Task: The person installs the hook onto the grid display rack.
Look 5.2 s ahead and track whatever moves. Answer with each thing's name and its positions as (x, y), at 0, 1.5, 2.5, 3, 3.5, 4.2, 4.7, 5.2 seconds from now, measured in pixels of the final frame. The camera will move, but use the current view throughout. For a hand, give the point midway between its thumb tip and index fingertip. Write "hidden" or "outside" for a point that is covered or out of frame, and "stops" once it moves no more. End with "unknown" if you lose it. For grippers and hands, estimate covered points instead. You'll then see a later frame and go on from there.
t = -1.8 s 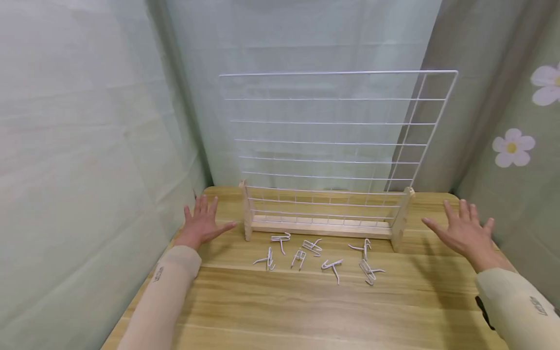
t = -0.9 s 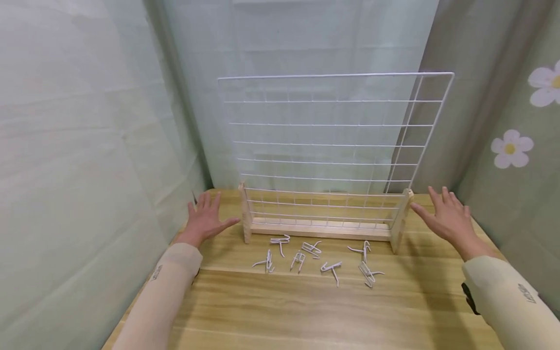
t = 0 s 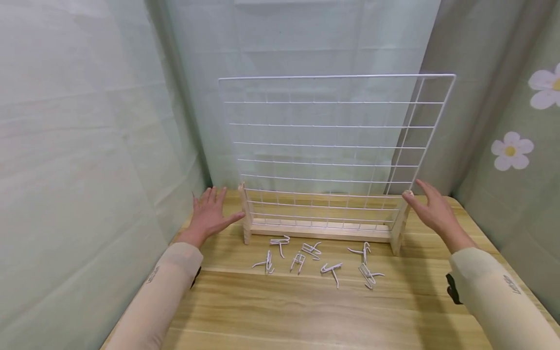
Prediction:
left hand: (223, 201) (232, 214) (251, 227) (253, 232) (254, 248) (255, 260) (256, 263) (256, 266)

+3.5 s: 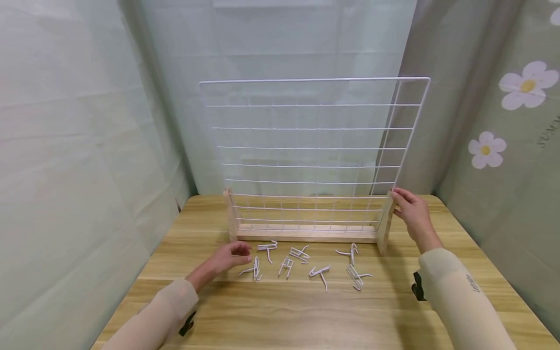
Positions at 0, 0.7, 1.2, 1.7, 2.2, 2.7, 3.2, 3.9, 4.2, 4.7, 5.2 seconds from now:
white wire hook: (255, 268) (255, 268) (255, 269) (256, 269) (256, 269) (256, 270) (256, 267) (256, 259) (256, 249) (255, 230) (248, 205)
left hand: (241, 254) (243, 266) (243, 269) (243, 272) (244, 272) (243, 273) (244, 269) (244, 261) (243, 253) (242, 232) (237, 207)

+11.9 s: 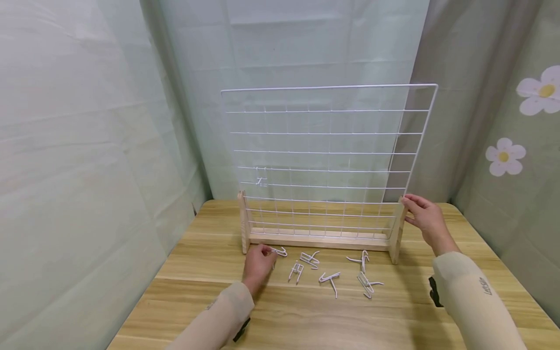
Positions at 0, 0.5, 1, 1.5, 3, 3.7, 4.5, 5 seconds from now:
white wire hook: (278, 252) (278, 251) (278, 251) (278, 252) (277, 231) (278, 212) (280, 191) (280, 179)
left hand: (264, 255) (267, 257) (268, 258) (268, 258) (269, 234) (270, 216) (272, 196) (269, 183)

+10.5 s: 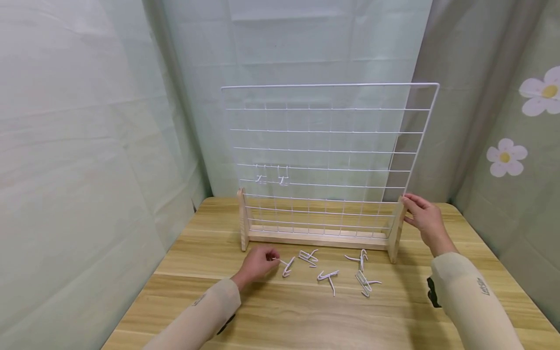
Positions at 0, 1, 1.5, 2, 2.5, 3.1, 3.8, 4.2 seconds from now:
white wire hook: (288, 266) (287, 267) (288, 266) (287, 265) (287, 259) (283, 244) (276, 232) (270, 222)
left hand: (269, 262) (273, 269) (275, 271) (275, 269) (275, 261) (272, 249) (264, 235) (259, 227)

